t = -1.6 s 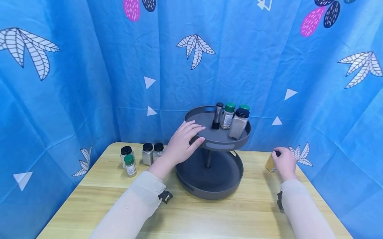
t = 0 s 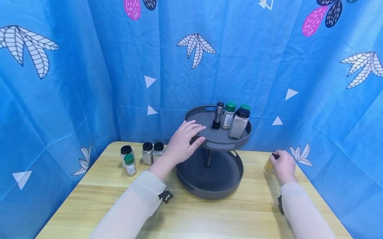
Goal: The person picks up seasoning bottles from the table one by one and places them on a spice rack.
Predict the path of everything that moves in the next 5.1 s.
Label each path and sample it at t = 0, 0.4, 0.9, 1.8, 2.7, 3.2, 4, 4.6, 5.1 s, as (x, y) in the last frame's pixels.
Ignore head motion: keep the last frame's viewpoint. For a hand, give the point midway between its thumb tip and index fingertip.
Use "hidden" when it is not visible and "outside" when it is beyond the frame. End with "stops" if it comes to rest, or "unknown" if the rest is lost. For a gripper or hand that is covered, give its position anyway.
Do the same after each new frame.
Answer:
black-capped square jar of yellow powder: (271, 163) (271, 164) (273, 162) (276, 154) (275, 149) (274, 146) (273, 138) (267, 133) (261, 128)
right hand: (272, 155) (271, 155) (275, 153) (280, 143) (280, 137) (279, 133) (278, 125) (274, 120) (267, 115)

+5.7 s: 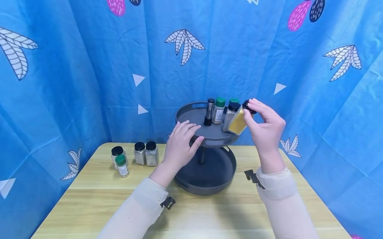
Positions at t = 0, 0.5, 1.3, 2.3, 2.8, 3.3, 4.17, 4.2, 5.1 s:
black-capped square jar of yellow powder: (241, 119) (232, 117) (220, 120) stops
right hand: (246, 106) (235, 103) (219, 106) (213, 108) (214, 109) (217, 114) (223, 130) (223, 131) (226, 153)

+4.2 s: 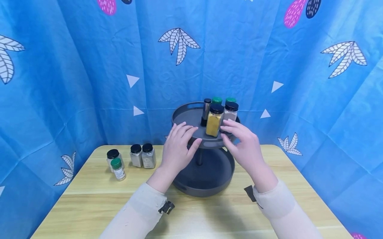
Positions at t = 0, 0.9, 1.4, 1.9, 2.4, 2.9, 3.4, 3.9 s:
right hand: (219, 131) (222, 154) (219, 166) (217, 173) (215, 178) (214, 183) (215, 188) (215, 189)

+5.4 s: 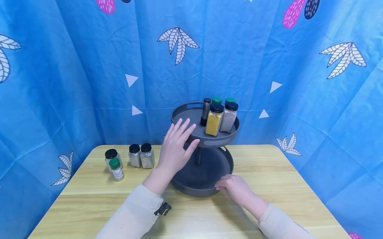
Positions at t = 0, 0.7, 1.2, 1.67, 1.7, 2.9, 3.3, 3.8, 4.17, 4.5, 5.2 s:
left hand: (195, 133) (189, 136) (175, 138) (168, 141) (167, 141) (155, 148) (154, 148) (152, 149) (152, 148) (151, 148) (149, 147)

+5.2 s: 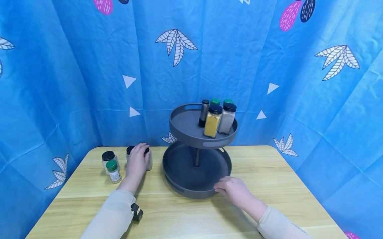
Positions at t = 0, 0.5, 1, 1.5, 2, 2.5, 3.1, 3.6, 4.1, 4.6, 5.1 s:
black-capped square jar of grey-white seasoning: (147, 159) (147, 159) (147, 161) (148, 165) (152, 167) (157, 168) (169, 170) (178, 171) (186, 174) (194, 177) (201, 180)
left hand: (146, 148) (146, 149) (146, 151) (148, 154) (151, 155) (157, 156) (168, 156) (178, 159) (187, 163) (195, 166) (203, 171)

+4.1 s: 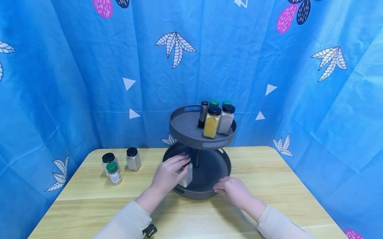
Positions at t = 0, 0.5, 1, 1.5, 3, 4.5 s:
black-capped square jar of grey-white seasoning: (186, 175) (194, 177) (201, 180) (205, 182) stops
left hand: (186, 163) (194, 167) (203, 172) (207, 175) (208, 178) (185, 175)

